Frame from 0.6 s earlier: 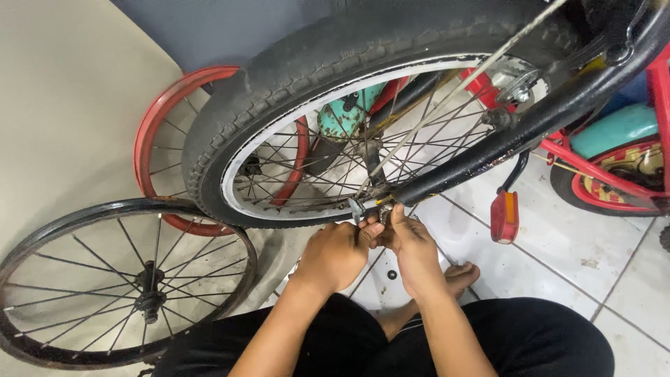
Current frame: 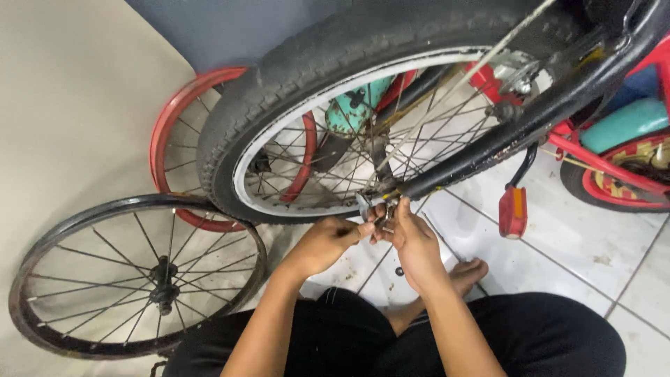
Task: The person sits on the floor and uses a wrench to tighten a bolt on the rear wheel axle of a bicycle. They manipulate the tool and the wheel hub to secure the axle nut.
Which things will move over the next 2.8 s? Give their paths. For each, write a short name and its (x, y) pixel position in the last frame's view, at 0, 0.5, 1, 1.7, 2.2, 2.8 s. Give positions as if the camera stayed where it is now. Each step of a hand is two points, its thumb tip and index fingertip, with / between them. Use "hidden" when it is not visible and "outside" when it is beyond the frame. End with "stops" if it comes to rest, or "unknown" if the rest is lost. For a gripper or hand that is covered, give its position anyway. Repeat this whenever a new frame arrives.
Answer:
left hand: (370, 228)/(354, 254) (374, 228)/(345, 266) (367, 223)/(338, 262) (370, 232)/(372, 262) (385, 221)/(385, 251) (389, 219)/(378, 249)
right hand: (409, 196)/(379, 216) (410, 198)/(383, 221) (410, 198)/(382, 220) (396, 220)/(374, 233) (395, 205)/(378, 218) (399, 206)/(376, 219)

